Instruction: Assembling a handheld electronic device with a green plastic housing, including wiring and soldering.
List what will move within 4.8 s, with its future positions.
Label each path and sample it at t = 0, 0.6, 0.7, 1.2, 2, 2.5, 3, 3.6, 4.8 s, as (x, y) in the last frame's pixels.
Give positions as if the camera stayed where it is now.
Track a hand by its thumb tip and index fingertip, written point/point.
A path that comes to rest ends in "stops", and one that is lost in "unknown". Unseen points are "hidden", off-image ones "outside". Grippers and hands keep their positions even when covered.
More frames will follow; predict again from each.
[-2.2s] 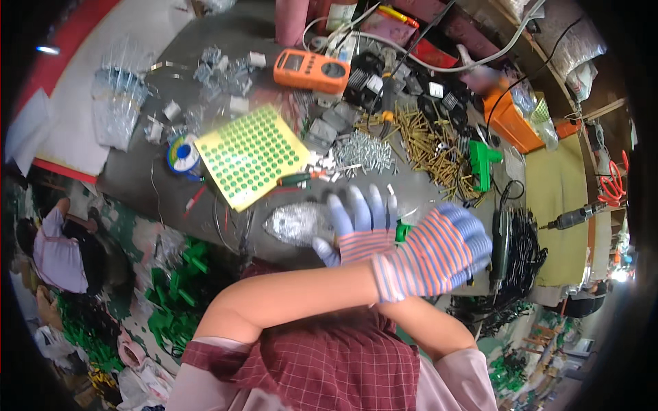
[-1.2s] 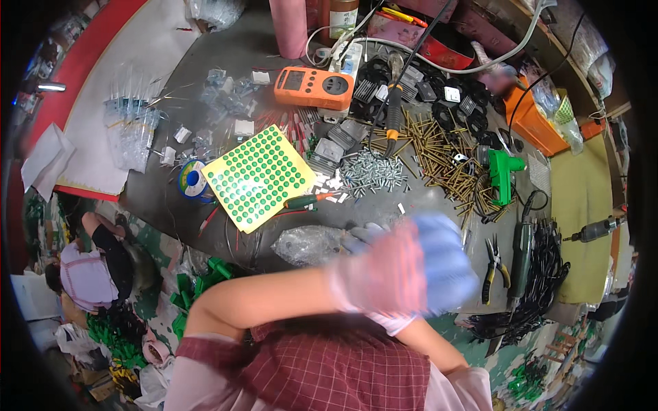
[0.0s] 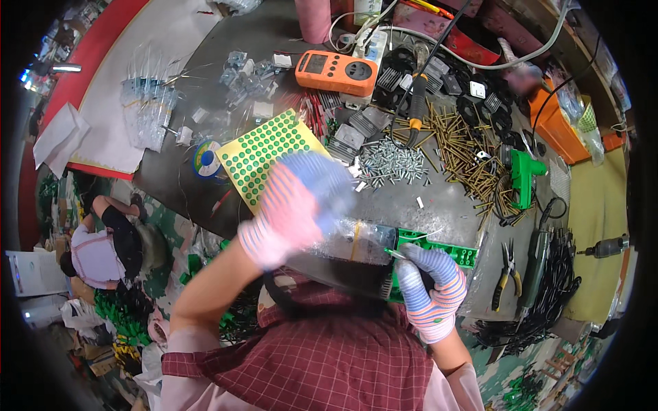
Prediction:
thin red wire: hidden hidden hidden (269, 100) (364, 207) (362, 204) (413, 205) (411, 206) (443, 244)
left hand: (341, 196)/(342, 186) (299, 105)/(293, 98) (299, 100)/(289, 94) (268, 113)/(257, 100) (325, 201)/(328, 191) (329, 203)/(332, 194) (367, 222)/(365, 212) (373, 226)/(370, 215) (377, 267)/(373, 222)
right hand: (392, 268)/(399, 252) (404, 281)/(415, 266) (404, 283)/(414, 268) (433, 289)/(443, 276) (433, 259)/(435, 250) (442, 261)/(444, 254) (429, 258)/(431, 248) (424, 250)/(431, 242) (424, 263)/(429, 256)

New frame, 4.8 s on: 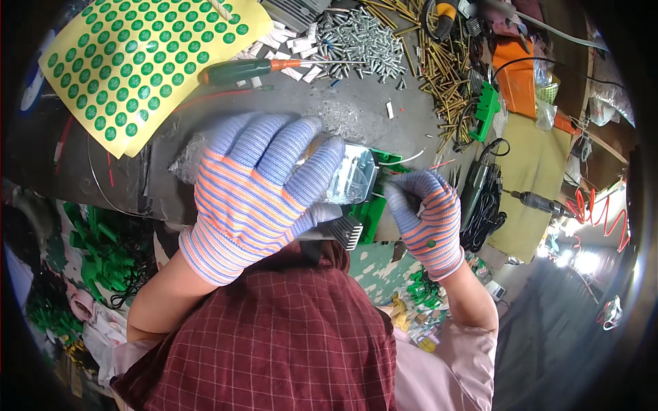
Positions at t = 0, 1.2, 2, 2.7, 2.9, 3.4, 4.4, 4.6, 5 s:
green housing with bubble-wrapped heating plate: (370, 177) (362, 179) (354, 175) (344, 172) (351, 174) (346, 173) (340, 169) stops
thin red wire: (413, 174) (406, 162) (406, 171) (405, 189) (402, 189) (400, 183) (395, 190) (391, 182) (424, 187)
left hand: (336, 210)/(334, 140) (329, 208)/(331, 143) (332, 210)/(335, 145) (379, 194)/(392, 175) (381, 187)/(384, 174) (381, 184)/(386, 170) (375, 184)/(386, 172) (368, 193)/(376, 183) (368, 204)/(385, 199)
right hand: (386, 194)/(393, 186) (379, 179)/(387, 169) (436, 158)/(433, 153) (414, 201)/(420, 197) (419, 193)/(416, 200) (419, 269)/(423, 253) (390, 200)/(402, 188) (394, 189)/(409, 182) (391, 208)/(406, 191)

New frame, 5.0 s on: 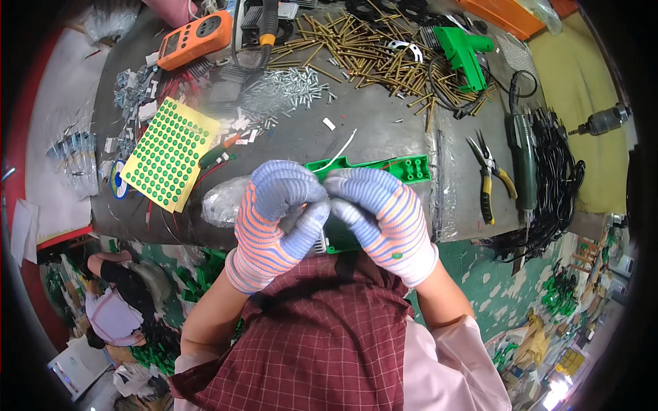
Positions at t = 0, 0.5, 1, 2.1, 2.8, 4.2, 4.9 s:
thin red wire: (372, 172) (374, 164) (359, 159) (363, 163) hidden hidden hidden
left hand: (320, 206)/(318, 196) (329, 156)/(329, 148) (320, 162)/(319, 155) (325, 172)/(322, 160) (338, 183)/(331, 179) (346, 177)/(340, 165) (357, 187)/(358, 172)
right hand: (338, 203)/(337, 182) (347, 183)/(349, 175) (333, 175)/(335, 171) (348, 181)/(348, 169) (356, 171)/(367, 184) (365, 175)/(361, 149) (364, 144)/(377, 140)

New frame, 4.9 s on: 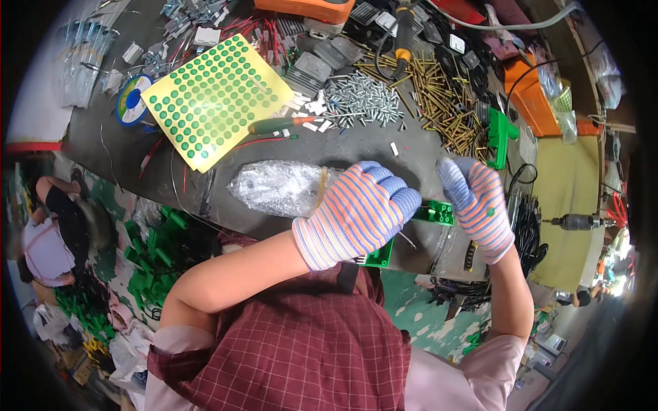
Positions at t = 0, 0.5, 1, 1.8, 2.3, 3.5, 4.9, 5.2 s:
thin red wire: hidden hidden (422, 207) (415, 207) (409, 208) hidden (403, 192) (403, 192)
black power cord with plug: hidden hidden hidden hidden hidden hidden (536, 285) (562, 301)
small white insulating sleeve: hidden hidden (440, 184) (437, 193) (422, 193) hidden (387, 170) (387, 170)
left hand: (402, 213)/(409, 201) (404, 220)/(409, 207) (408, 200)/(406, 190) (403, 202)/(398, 192) (401, 198)/(397, 184) (366, 186)/(368, 178) (379, 318)/(391, 289) (395, 356)/(407, 336)
right hand: (430, 182)/(437, 182) (338, 128)/(325, 118) (441, 189)/(439, 175) (428, 199)/(429, 187) (420, 198)/(417, 186) (398, 191)/(401, 183) (538, 279)/(535, 279) (575, 297)/(574, 279)

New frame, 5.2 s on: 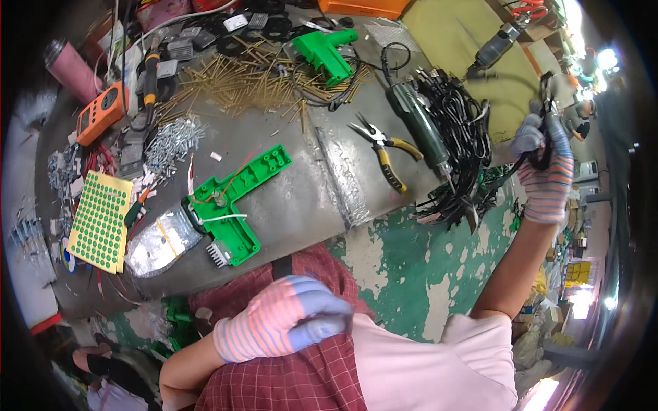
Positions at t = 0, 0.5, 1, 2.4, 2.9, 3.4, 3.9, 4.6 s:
black power cord with plug: (543, 139) (355, 154) (334, 150) (291, 169) (301, 167) (302, 168) (319, 165) (315, 155)
yellow sheet of green stickers: (100, 221) (100, 221) (100, 221) (100, 221) (99, 212) (62, 184) (70, 188) (70, 188)
left hand: (342, 335)/(348, 306) (269, 236)/(282, 207) (310, 260)/(314, 240) (211, 233)/(210, 218) (121, 253)/(112, 243) (63, 242)/(52, 228) (118, 216)/(113, 211) (200, 241)/(187, 233)
right hand: (553, 122)/(536, 105) (371, 153)/(351, 148) (244, 201)/(235, 195) (232, 234)/(230, 224) (262, 229)/(262, 219) (266, 222)/(266, 213) (284, 219)/(286, 212) (252, 231)/(255, 217)

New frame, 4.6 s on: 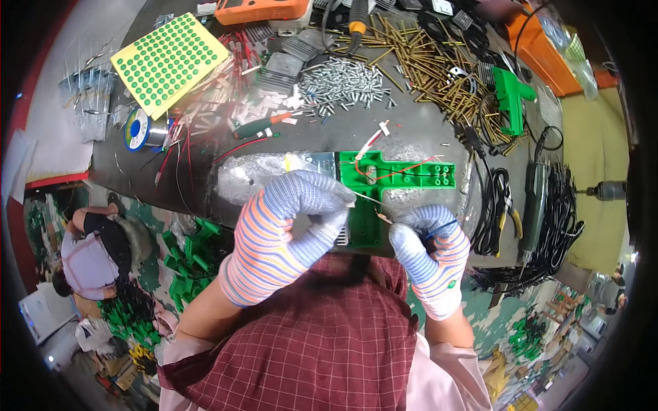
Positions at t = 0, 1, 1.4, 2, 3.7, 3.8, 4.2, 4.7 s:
black power cord with plug: (489, 211) (495, 213) (495, 215) (502, 221) (495, 214) stops
small white insulating sleeve: (351, 204) (374, 224) (378, 226) (406, 235) hidden hidden hidden hidden
left hand: (337, 216)/(332, 205) (362, 233)/(366, 230) (365, 237)/(364, 232) (386, 239)/(389, 209) (366, 216)/(372, 199) (365, 215)/(371, 198) (369, 214)/(372, 200) (369, 206)/(367, 197)
right hand: (392, 234)/(401, 223) (393, 238)/(397, 229) (389, 237)/(392, 225) (421, 239)/(426, 222) (415, 204)/(417, 206) (427, 200)/(429, 206) (378, 216)/(392, 199) (424, 191)/(433, 173)

